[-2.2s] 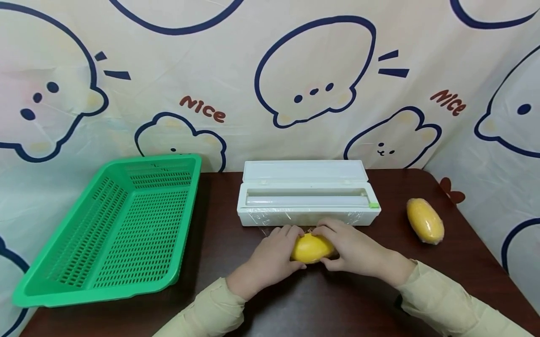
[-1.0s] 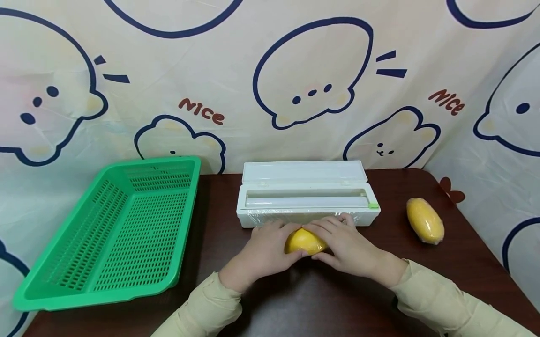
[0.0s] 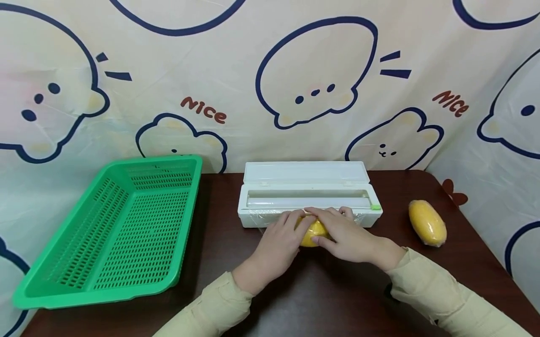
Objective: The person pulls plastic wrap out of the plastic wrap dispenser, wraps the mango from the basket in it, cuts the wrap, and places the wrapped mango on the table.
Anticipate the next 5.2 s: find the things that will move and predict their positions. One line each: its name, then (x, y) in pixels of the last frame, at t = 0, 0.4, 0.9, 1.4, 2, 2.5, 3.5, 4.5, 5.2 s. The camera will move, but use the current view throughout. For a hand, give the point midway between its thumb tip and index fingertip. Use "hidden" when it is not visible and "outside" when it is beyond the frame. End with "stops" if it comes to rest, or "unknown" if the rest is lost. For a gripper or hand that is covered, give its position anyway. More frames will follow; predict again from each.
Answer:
left hand: (301, 232) (298, 230) (296, 229) (295, 231) (297, 224) (293, 224) (291, 229) stops

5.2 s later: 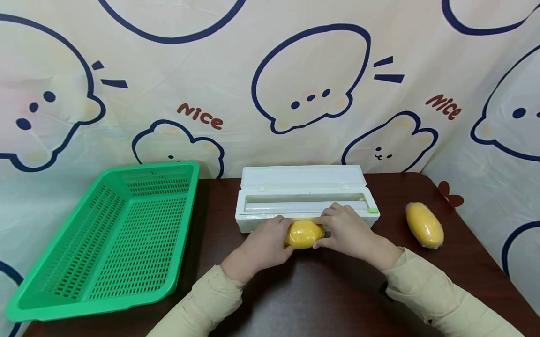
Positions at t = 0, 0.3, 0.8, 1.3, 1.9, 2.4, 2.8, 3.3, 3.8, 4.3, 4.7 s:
yellow mango: (304, 234) (303, 235) (304, 237) (305, 239) (303, 245) (305, 243) (308, 237) (306, 234) (303, 232) stops
left hand: (288, 236) (288, 237) (291, 242) (288, 246) (288, 247) (298, 242) (296, 240) (289, 234) stops
right hand: (308, 235) (307, 236) (307, 237) (307, 240) (301, 245) (301, 241) (301, 235) stops

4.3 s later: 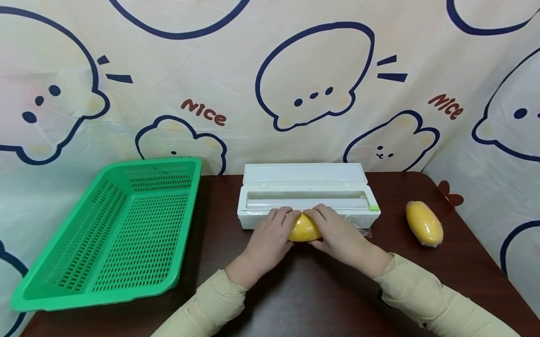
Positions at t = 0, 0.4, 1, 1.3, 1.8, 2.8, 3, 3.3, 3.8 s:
left hand: (290, 230) (290, 231) (290, 232) (289, 235) (289, 235) (288, 236) (289, 236) (288, 237) (288, 241)

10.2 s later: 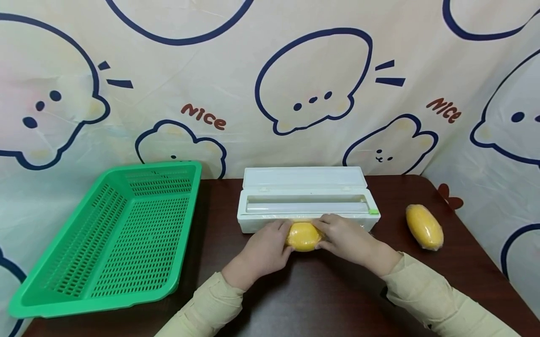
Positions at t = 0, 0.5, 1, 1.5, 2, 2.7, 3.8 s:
left hand: (287, 235) (287, 239) (286, 239) (288, 246) (287, 244) (286, 242) (281, 247)

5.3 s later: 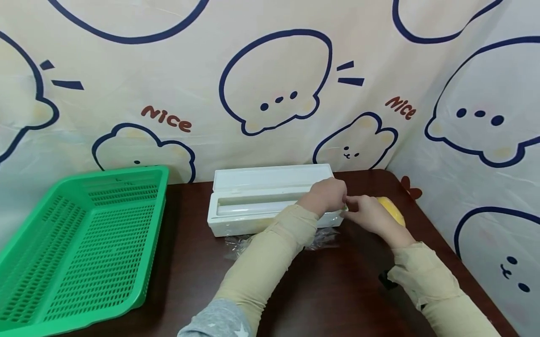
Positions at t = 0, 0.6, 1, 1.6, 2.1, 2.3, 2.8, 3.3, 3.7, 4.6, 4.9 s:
green slide cutter: (345, 207) hidden hidden hidden hidden hidden hidden (315, 207) (299, 207) (281, 209) (278, 209)
left hand: (334, 208) (328, 202) (317, 203) (315, 204) (326, 210) (323, 210) (315, 207) (308, 210) (293, 212) (277, 211) (272, 211)

